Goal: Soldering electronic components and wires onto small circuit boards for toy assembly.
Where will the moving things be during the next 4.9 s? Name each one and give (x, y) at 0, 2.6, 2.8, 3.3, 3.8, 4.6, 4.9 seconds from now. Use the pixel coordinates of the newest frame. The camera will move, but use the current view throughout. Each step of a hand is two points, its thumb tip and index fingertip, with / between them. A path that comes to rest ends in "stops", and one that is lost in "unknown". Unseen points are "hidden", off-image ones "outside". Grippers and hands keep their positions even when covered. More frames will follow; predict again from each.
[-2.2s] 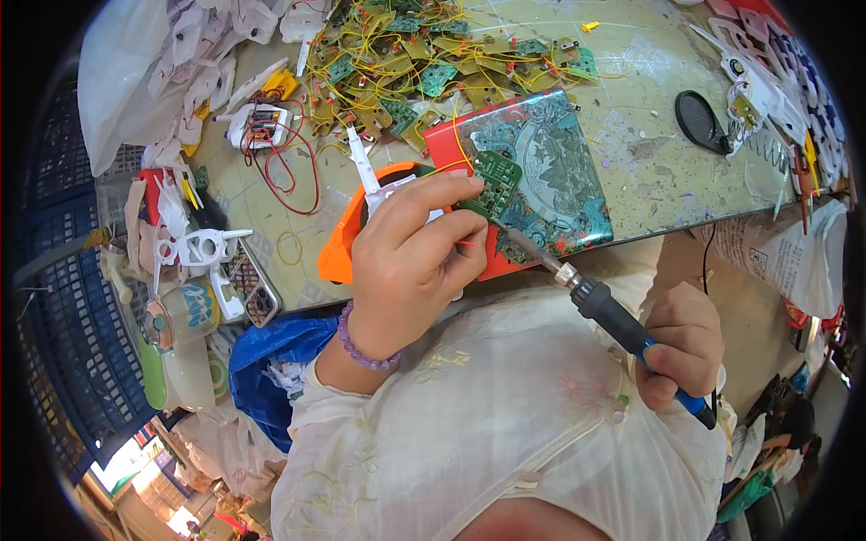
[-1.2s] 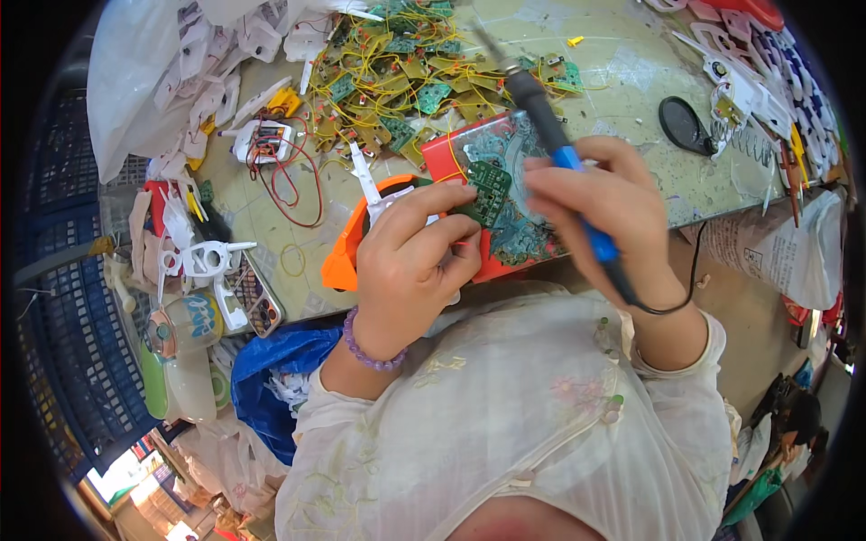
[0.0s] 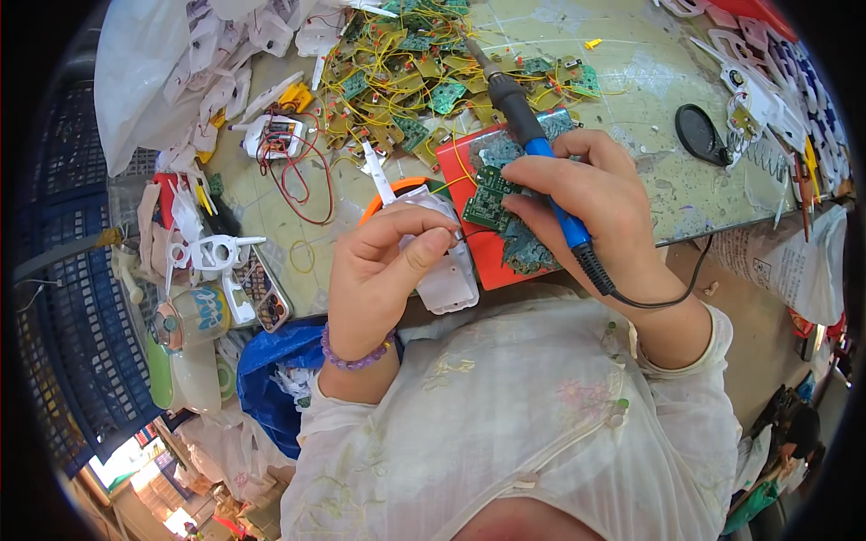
blue and black soldering iron: (533, 142) (627, 301) (650, 302) (821, 277) (779, 169) stops
green circuit board with yellow wires: (490, 199) (491, 201) (491, 200) (482, 200) (490, 195) (415, 224) (402, 232)
orange and white toy gun body: (422, 237) (389, 219) (394, 252) stops
left hand: (445, 240)/(449, 229) (474, 239)/(478, 231) (475, 241)/(479, 229) (470, 242)/(470, 231) (481, 235)/(472, 198) (424, 259)/(403, 185) (423, 260)/(403, 189)
right hand: (531, 206)/(517, 174) (648, 366)/(649, 334) (693, 362)/(683, 324) (833, 304)/(838, 310) (800, 165)/(790, 171) (511, 280)/(502, 155) (449, 249)/(421, 197)

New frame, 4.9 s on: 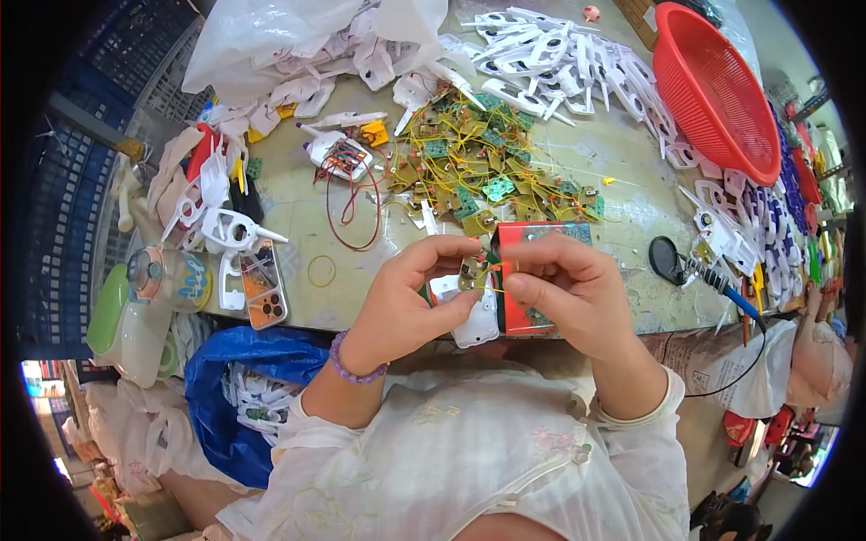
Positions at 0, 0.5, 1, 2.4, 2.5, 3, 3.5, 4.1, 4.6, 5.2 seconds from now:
blue and black soldering iron: (717, 283) (717, 283) (717, 283) (717, 283) (717, 283) (717, 283) (717, 283) (717, 283) (724, 288) (721, 377)
green circuit board with yellow wires: (474, 272) hidden hidden (431, 299) hidden hidden hidden hidden hidden hidden
white plastic toy shell with speaker: hidden hidden (554, 83) (540, 268) (538, 270) (545, 265) (550, 267) (548, 268) (545, 269) hidden
left hand: (474, 299)/(475, 243) (455, 267)/(454, 237) (434, 258)/(429, 246) (460, 290)/(459, 281) (492, 299)/(494, 291) (509, 309)/(518, 297) (523, 297)/(527, 292) (534, 295)/(535, 289) (535, 300)/(532, 295) unknown
right hand: (513, 290)/(506, 250) (462, 252)/(464, 239) (556, 84)/(551, 72) (581, 302)/(578, 286) (580, 296)/(575, 278) (540, 313)/(552, 294) (559, 320)/(574, 285) (695, 315)/(704, 306) (753, 300)/(746, 295) (760, 418)/(752, 401)

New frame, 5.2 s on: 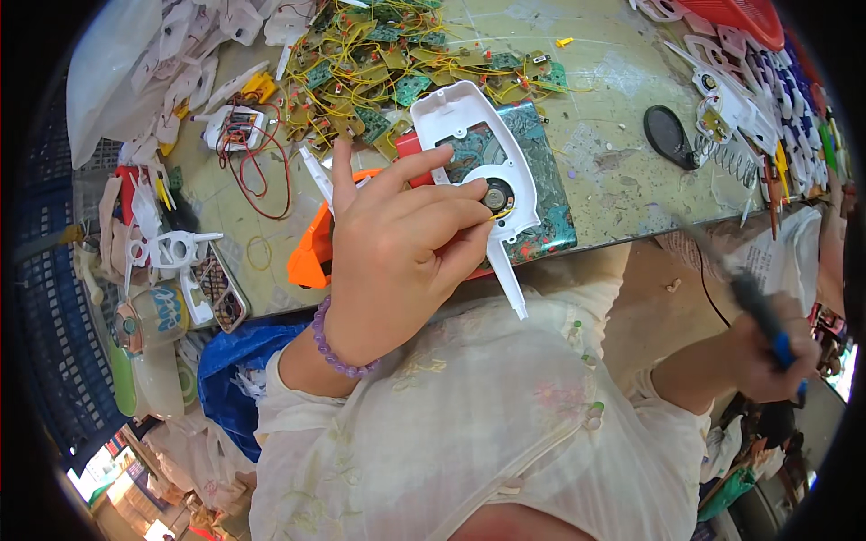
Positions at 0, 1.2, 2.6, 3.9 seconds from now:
blue and black soldering iron: (758, 308) (665, 286) (657, 210) (643, 310)
right hand: (800, 373)/(793, 345) (757, 362)/(734, 313) (706, 312)/(690, 248) (702, 385)/(686, 330)

